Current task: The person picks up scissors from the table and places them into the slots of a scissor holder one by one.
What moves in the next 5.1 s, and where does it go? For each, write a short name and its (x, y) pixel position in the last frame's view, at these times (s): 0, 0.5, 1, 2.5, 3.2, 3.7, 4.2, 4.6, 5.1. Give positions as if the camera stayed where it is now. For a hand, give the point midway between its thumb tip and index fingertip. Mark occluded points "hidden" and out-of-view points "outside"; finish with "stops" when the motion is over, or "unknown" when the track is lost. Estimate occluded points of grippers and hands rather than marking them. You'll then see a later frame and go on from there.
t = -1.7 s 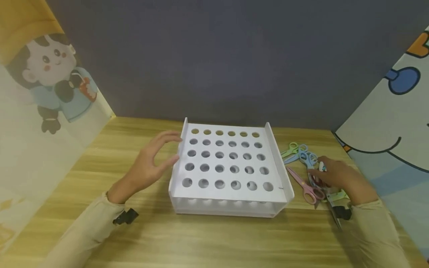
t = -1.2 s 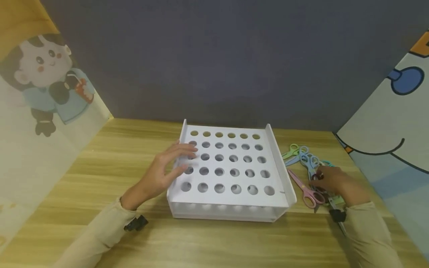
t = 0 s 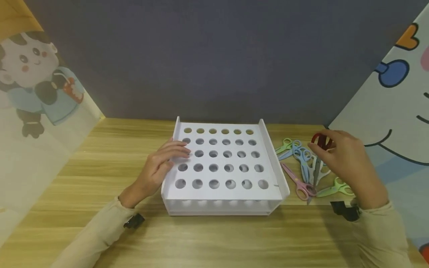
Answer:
red-handled scissors: (320, 154) (309, 142) (306, 116) (256, 118) (248, 121) stops
right hand: (318, 142) (309, 131) (310, 103) (256, 112) (256, 115) (269, 114) (278, 127) (289, 157) (296, 170)

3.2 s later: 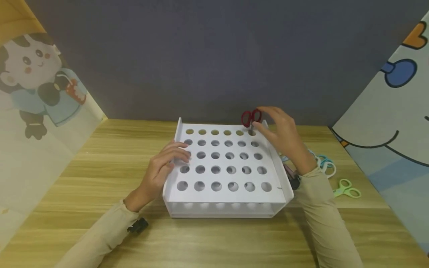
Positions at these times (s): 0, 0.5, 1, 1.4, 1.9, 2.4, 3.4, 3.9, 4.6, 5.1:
pink scissors: (290, 172) (290, 172) (290, 172) (290, 172) (290, 172) (296, 181) (296, 184) (297, 188) (301, 181) (309, 178)
right hand: (259, 116) (272, 114) (282, 128) (294, 158) (300, 171) (300, 186) (300, 188) (299, 190) (306, 173) (323, 166)

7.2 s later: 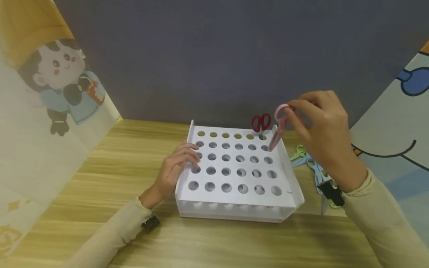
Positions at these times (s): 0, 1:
pink scissors: (280, 128) (244, 119)
right hand: (291, 108) (248, 104)

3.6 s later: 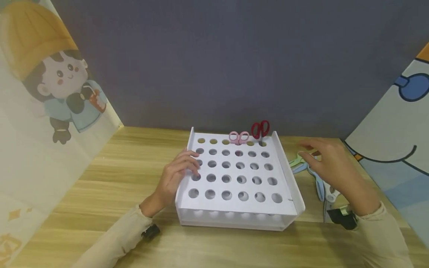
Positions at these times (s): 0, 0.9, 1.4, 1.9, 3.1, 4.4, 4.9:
light blue scissors: (318, 180) (318, 180) (314, 175) (315, 176) (316, 172) (289, 152) (298, 142)
right hand: (303, 150) (316, 162) (316, 169) (315, 169) (319, 157) (322, 139) (322, 128)

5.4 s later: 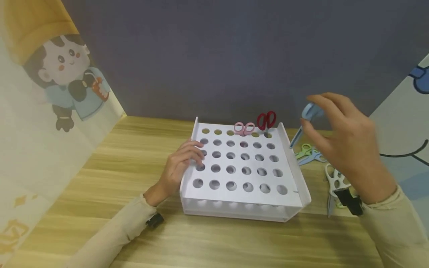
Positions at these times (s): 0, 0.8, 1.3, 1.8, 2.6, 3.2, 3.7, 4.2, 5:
light blue scissors: (304, 123) (256, 110) (229, 112) (218, 115) (215, 123) (216, 129) stops
right hand: (312, 109) (257, 96) (226, 99) (214, 102) (214, 121) (217, 123) (230, 118) (269, 120) (317, 132)

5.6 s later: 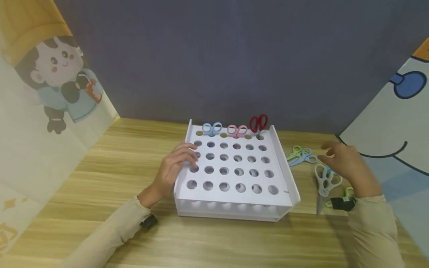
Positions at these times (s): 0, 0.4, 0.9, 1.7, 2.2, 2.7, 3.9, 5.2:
large white scissors: (324, 189) (324, 189) (325, 189) (326, 189) (326, 183) (327, 177) (326, 147) (249, 118)
right hand: (324, 152) (332, 164) unknown

